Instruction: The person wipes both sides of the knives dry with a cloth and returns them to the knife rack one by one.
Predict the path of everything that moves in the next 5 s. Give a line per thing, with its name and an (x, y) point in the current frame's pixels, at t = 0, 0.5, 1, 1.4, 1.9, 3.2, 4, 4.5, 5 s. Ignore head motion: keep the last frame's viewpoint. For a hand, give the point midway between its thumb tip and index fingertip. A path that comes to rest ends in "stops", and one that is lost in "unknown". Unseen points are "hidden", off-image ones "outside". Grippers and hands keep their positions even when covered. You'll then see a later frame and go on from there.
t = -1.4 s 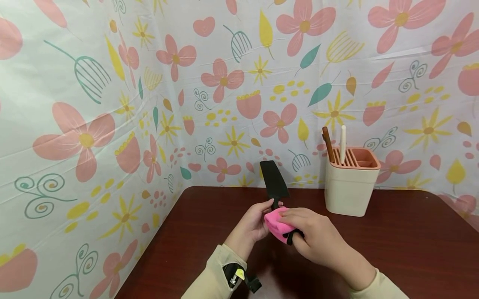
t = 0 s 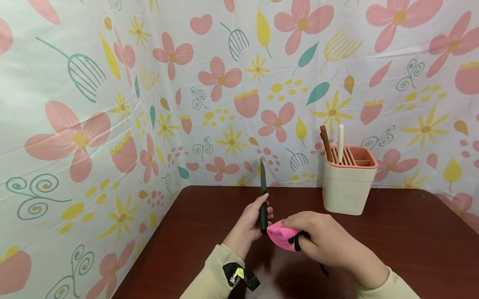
pink cloth with black trim: (285, 236) (290, 231) (294, 228) (296, 227) (302, 190) (270, 158) (265, 178) (266, 194) (269, 195)
left hand: (276, 200) (281, 200) (279, 203) (279, 203) (282, 203) (287, 203) (284, 202) (286, 205) (287, 205)
right hand: (297, 231) (303, 226) (305, 223) (305, 222) (310, 185) (281, 162) (276, 179) (276, 194) (279, 194)

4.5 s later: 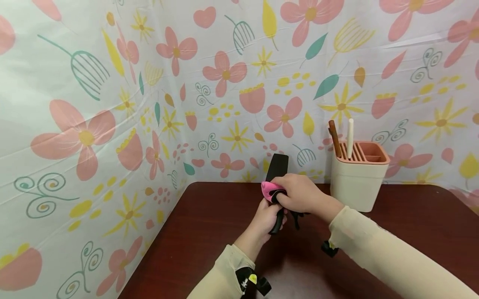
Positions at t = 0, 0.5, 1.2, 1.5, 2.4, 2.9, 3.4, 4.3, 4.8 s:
pink cloth with black trim: (272, 192) (276, 192) (286, 147) (283, 158) (272, 176) (270, 191) (271, 191) (275, 149) (275, 159)
left hand: (293, 202) (294, 203) (296, 206) (300, 208) (294, 206) (294, 208) (292, 207) (288, 202) (290, 203)
right hand: (283, 192) (286, 192) (296, 148) (290, 158) (279, 177) (279, 193) (278, 191) (285, 148) (285, 162)

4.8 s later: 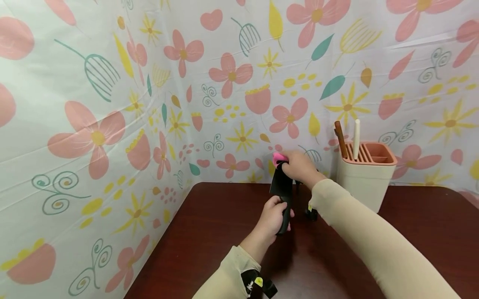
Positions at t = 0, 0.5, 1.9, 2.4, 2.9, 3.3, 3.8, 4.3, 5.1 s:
pink cloth with black trim: (281, 159) (278, 172) (290, 192) (288, 205) (288, 214) (287, 225) (288, 229) (298, 202) (292, 211)
right hand: (290, 162) (288, 173) (301, 188) (299, 203) (298, 211) (296, 222) (301, 228) (309, 199) (304, 211)

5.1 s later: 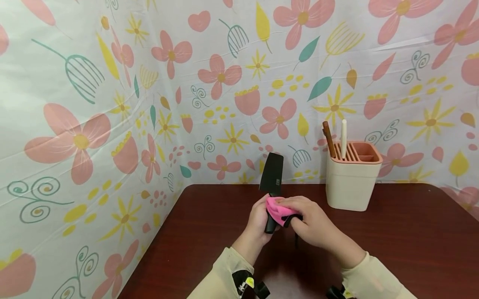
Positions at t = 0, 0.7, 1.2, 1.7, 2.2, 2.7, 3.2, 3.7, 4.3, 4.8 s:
pink cloth with black trim: (282, 211) (278, 228) (277, 233) (288, 209) (282, 210) (279, 221) (274, 231) (272, 238) (297, 233) (360, 233)
left hand: (287, 197) (281, 196) (280, 197) (286, 197) (287, 198) (282, 198) (278, 200) (278, 201) (285, 204) (285, 198)
right hand: (293, 211) (287, 224) (289, 230) (297, 206) (293, 209) (288, 217) (281, 228) (281, 233) (308, 229) (366, 231)

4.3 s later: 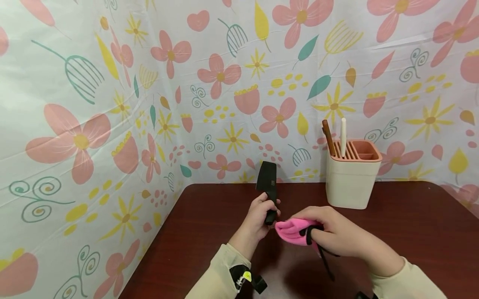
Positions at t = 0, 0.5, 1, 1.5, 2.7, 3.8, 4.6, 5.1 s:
black kitchen knife: (268, 189) (273, 187) (273, 189) (271, 186) (277, 177) (330, 117) (346, 113) (352, 133)
pink cloth with black trim: (296, 232) (359, 231) (393, 241) (397, 244) (423, 257) stops
left hand: (285, 202) (285, 197) (283, 200) (280, 198) (275, 167) (342, 82) (357, 76) (368, 97)
right hand: (308, 228) (365, 229) (399, 239) (401, 244) (389, 255) (384, 159) (379, 162) (379, 160)

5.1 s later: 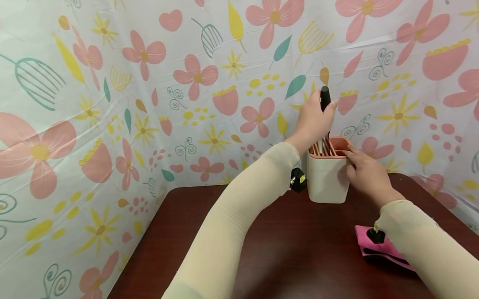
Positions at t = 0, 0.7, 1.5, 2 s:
black kitchen knife: (327, 131) (328, 142) stops
left hand: (340, 96) (340, 123) (342, 126) (338, 128)

